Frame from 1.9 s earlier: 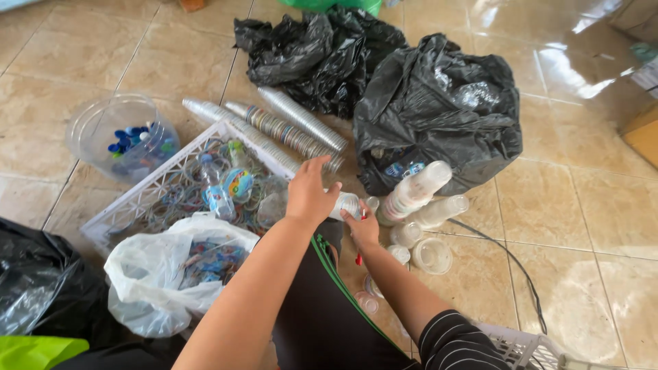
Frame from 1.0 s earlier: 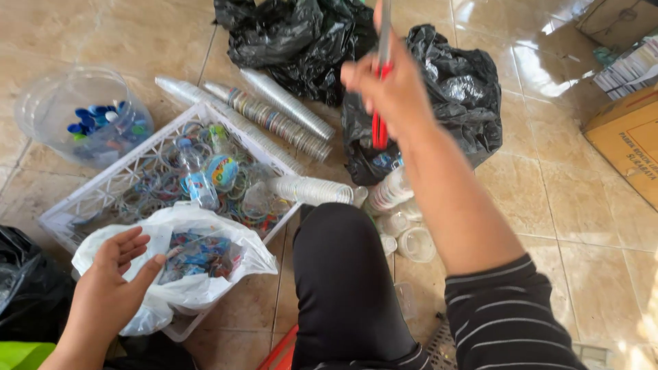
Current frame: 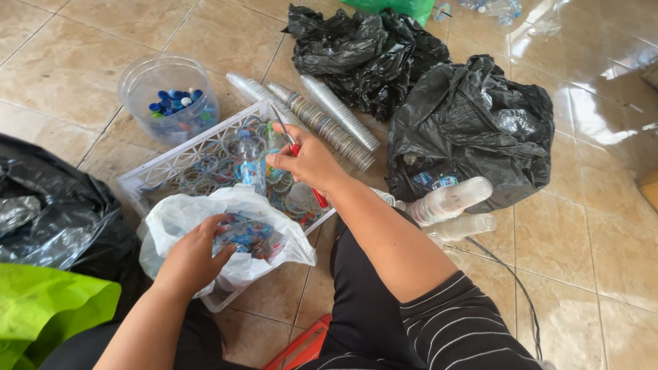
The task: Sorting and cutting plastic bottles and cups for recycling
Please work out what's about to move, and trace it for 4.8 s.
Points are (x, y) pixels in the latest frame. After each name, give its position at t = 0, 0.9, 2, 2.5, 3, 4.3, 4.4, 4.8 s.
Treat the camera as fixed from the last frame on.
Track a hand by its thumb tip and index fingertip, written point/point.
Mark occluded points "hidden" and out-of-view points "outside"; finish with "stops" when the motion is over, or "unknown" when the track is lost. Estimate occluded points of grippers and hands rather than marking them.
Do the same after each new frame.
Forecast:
red utility knife: (301, 161) (311, 191) (313, 151) (301, 179) (299, 183) (309, 160) stops
left hand: (232, 252)/(223, 219) (218, 268)/(205, 230) (246, 253)/(237, 232) (240, 251)/(228, 234) stops
right hand: (270, 159)/(277, 128) (277, 190)/(283, 158) (310, 164)/(313, 156) (305, 184)/(305, 182) (304, 188)/(302, 187) (312, 167)/(311, 169) (314, 164)/(314, 169) (315, 167)/(312, 161)

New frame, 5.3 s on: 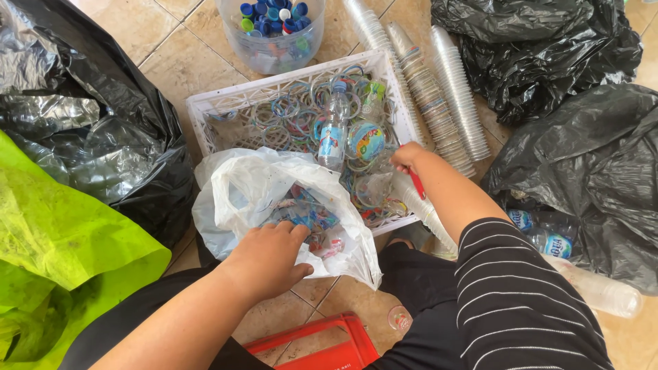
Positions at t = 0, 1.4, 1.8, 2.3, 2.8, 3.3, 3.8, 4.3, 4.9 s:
red utility knife: (411, 175) (444, 207) (422, 253) (427, 249) (410, 272) (421, 179) (410, 150) (398, 119) (448, 291)
clear plastic cup: (380, 170) (387, 195) (355, 240) (356, 239) (338, 259) hidden hidden hidden (347, 252)
plastic cup with colorful printed lid: (366, 142) (366, 142) (366, 142) (366, 142) (366, 142) (366, 142) (362, 141) (381, 122) (390, 270)
left hand: (307, 267)/(300, 234) (341, 276)/(324, 192) (345, 299)/(339, 214) (338, 299)/(347, 245) (328, 317)/(330, 257) (304, 285)/(299, 226) (309, 273)/(300, 227) (311, 259)/(299, 217) (367, 332)/(350, 203)
right hand: (392, 162)/(397, 161) (409, 204)/(416, 193) (383, 260)/(399, 242) (386, 245)/(391, 234) (369, 251)/(374, 248) (406, 196)/(419, 192) (349, 160)/(369, 114) (372, 148)/(397, 102) (388, 338)/(384, 233)

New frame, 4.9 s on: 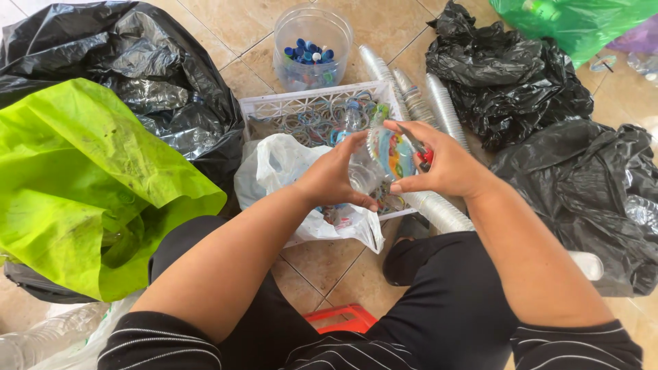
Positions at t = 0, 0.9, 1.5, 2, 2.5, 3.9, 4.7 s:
red utility knife: (426, 157) (426, 164) (423, 174) (406, 200) (400, 198) (391, 200) (385, 190)
clear plastic cup: (362, 175) (362, 175) (348, 154) (332, 138) (336, 150) hidden hidden
plastic cup with colorful printed lid: (392, 153) (402, 155) (366, 146) (347, 132) (349, 143) (350, 143) (347, 138)
left hand: (377, 211)/(366, 129) (372, 207)/(367, 141) (380, 186)/(352, 110) (360, 164)/(331, 103) (355, 171)/(348, 112) (352, 170)/(349, 116) (345, 166)/(338, 110)
right hand: (391, 194)/(388, 129) (391, 192)/(391, 135) (422, 146)/(408, 138) (383, 179)/(377, 174) (380, 184)/(375, 179) (373, 184)/(370, 184) (376, 197)/(370, 181)

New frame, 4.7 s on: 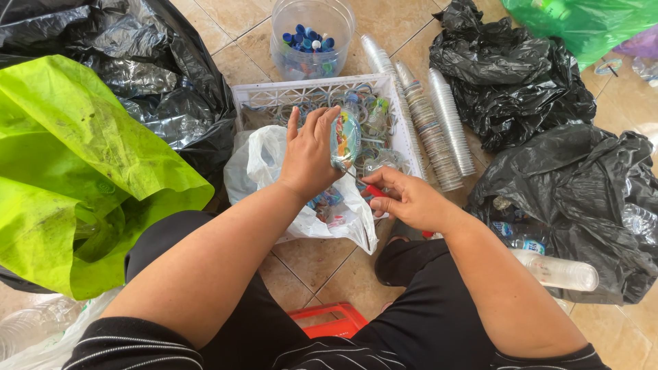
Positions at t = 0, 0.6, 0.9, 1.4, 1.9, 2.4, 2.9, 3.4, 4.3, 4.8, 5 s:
red utility knife: (382, 196) (385, 196) (384, 196) (383, 197) (387, 198) (385, 188) (397, 176) (402, 173) (410, 167) stops
plastic cup with colorful printed lid: (344, 140) (346, 143) (347, 143) (351, 149) (356, 153) (348, 148) (346, 147) (347, 148) (353, 156) (357, 164) (359, 170)
left hand: (342, 168)/(336, 107) (343, 172)/(338, 112) (344, 174)/(341, 111) (344, 179)/(345, 118) (351, 179)/(350, 123) (345, 174)/(341, 117) (347, 175)/(338, 119) (352, 175)/(339, 119) (353, 182)/(343, 128) (353, 191)/(353, 135) (352, 199)/(360, 139)
right hand: (373, 203)/(367, 185) (379, 197)/(369, 184) (380, 197)/(369, 189) (378, 199)/(368, 187) (378, 201)/(369, 183) (381, 194)/(371, 177) (388, 188)/(379, 169) (391, 186)/(381, 165) (399, 179)/(391, 159) (402, 181)/(392, 161) (399, 180)/(386, 159)

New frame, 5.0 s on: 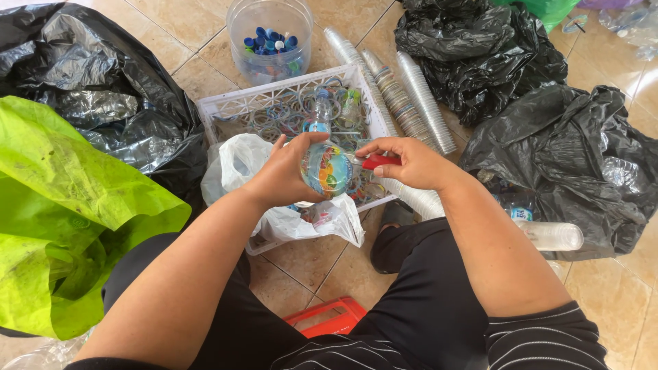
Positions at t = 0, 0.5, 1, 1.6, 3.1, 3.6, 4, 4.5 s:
red utility knife: (381, 161) (385, 184) (365, 196) (361, 198) (370, 174) (373, 181) (378, 178) (382, 170)
clear plastic cup: (314, 168) (324, 168) (319, 157) (313, 159) (315, 174) (319, 188) (317, 186) (323, 172)
plastic cup with colorful printed lid: (329, 169) (330, 160) (321, 145) (314, 149) (317, 172) (321, 190) (318, 187) (324, 172)
left hand: (326, 199)/(326, 137) (328, 191)/(319, 128) (337, 179)/(310, 108) (324, 181)/(300, 118) (315, 202)/(313, 146) (312, 219)/(328, 164) (308, 217)/(322, 161) (325, 202)/(320, 142)
right hand: (371, 173)/(356, 154) (365, 178)/(351, 151) (346, 179)/(346, 147) (341, 187)/(336, 157) (363, 185)/(357, 168) (367, 193)/(360, 178) (377, 190)/(367, 173) (352, 169)/(352, 159)

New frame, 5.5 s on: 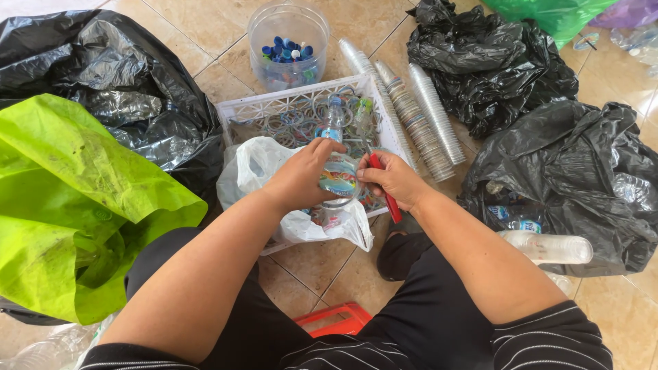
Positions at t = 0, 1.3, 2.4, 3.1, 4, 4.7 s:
red utility knife: (383, 183) (371, 189) (375, 184) (366, 186) stops
plastic cup with colorful printed lid: (338, 179) (337, 173) (337, 166) (341, 165) (336, 158) (332, 148)
left hand: (342, 196)/(342, 152) (345, 160)/(335, 156) (334, 154)/(327, 144) (344, 158)/(338, 152) (341, 148)/(330, 154) (337, 146)/(327, 142)
right hand: (357, 175)/(362, 170) (347, 178)/(355, 175) (353, 174)/(362, 171) (343, 175)/(353, 172) stops

